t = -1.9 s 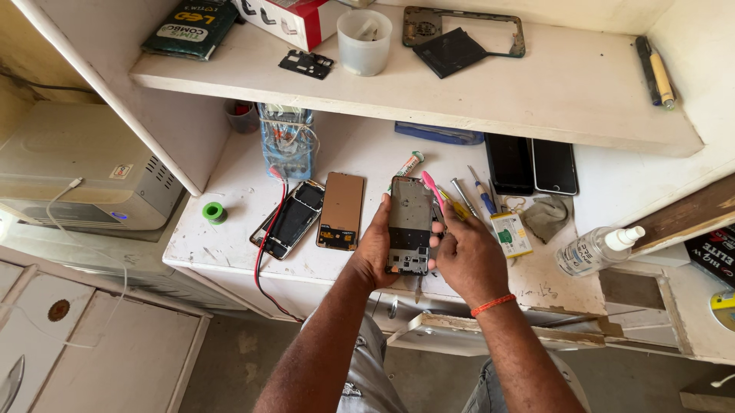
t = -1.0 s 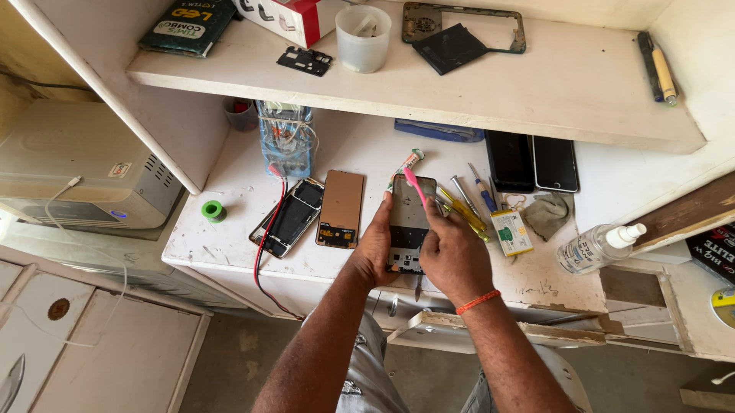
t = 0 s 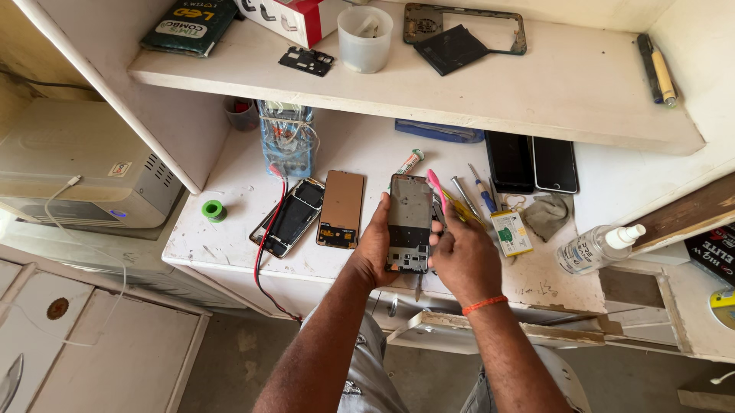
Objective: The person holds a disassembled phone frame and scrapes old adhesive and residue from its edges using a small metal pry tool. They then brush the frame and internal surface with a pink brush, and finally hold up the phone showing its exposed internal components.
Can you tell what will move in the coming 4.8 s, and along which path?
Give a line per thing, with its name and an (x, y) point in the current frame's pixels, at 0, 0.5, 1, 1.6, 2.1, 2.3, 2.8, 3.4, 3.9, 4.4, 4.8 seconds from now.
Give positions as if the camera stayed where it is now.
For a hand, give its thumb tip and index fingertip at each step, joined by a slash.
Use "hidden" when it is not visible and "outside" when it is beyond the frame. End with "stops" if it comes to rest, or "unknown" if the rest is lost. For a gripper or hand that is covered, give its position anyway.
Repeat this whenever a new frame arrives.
disassembled phone frame: (410, 224) (406, 220) (406, 221) (403, 222) (397, 219) (395, 219) (395, 218) (396, 219) (404, 225) stops
pink brush: (442, 195) (443, 215) (442, 206) (439, 244) (427, 277) (397, 284) (396, 281) (397, 257) (412, 190) (410, 193) (446, 199)
left hand: (379, 191)/(428, 205) (375, 191)/(427, 205) (375, 190)/(426, 201) (365, 194)/(419, 200) (359, 194)/(413, 195) (355, 194)/(411, 194) (355, 194)/(410, 193) (363, 201)/(412, 198) (384, 201)/(418, 207) (387, 200)/(422, 209) (381, 193)/(430, 206)
right hand: (446, 237)/(441, 207) (452, 258)/(448, 223) (452, 251)/(452, 215) (451, 287)/(448, 250) (444, 325)/(439, 276) (417, 330)/(408, 288) (418, 328)/(409, 283) (416, 297)/(406, 260) (423, 227)/(422, 194) (420, 234)/(420, 197) (452, 236)/(453, 203)

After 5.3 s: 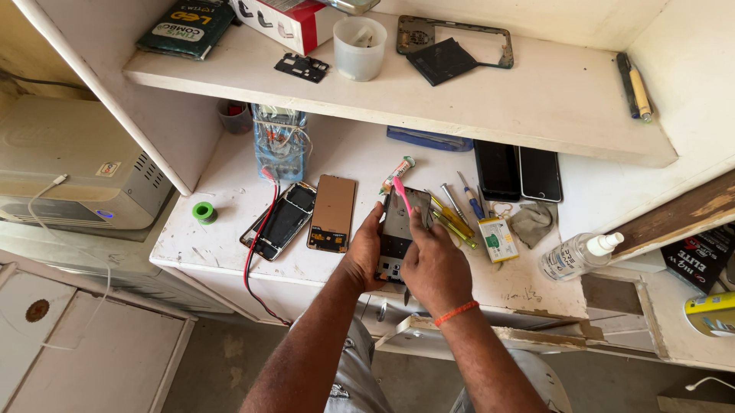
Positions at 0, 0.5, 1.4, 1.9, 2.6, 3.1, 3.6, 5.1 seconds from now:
disassembled phone frame: (401, 233) (404, 234) (399, 227) (397, 231) (393, 226) stops
pink brush: (407, 203) (410, 205) (390, 234) (397, 216) (393, 277) (431, 274) (444, 263) (451, 232)
left hand: (378, 202)/(412, 222) (384, 204)/(418, 219) (371, 205)/(411, 215) (384, 205)/(412, 219) (366, 198)/(411, 205) (359, 198)/(403, 200) stops
right hand: (417, 248)/(417, 210) (423, 246)/(418, 212) (409, 270)/(397, 234) (414, 255)/(403, 211) (412, 323)/(398, 278) (446, 317)/(437, 273) (457, 307)/(448, 268) (470, 238)/(465, 232)

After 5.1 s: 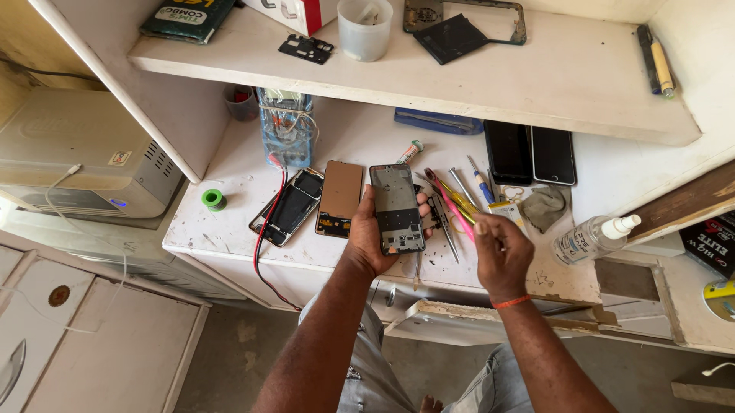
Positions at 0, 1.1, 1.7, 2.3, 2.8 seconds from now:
disassembled phone frame: (397, 209) (396, 208) (418, 207) (423, 204) (423, 202)
left hand: (364, 184)/(408, 185) (358, 184)/(416, 189) (403, 204)/(403, 190) (400, 216)/(411, 185) (399, 202)/(413, 190)
right hand: (479, 223)/(474, 217) (427, 251)/(419, 242) (437, 234)/(429, 250) (452, 227)/(439, 238) (446, 228)/(438, 238)

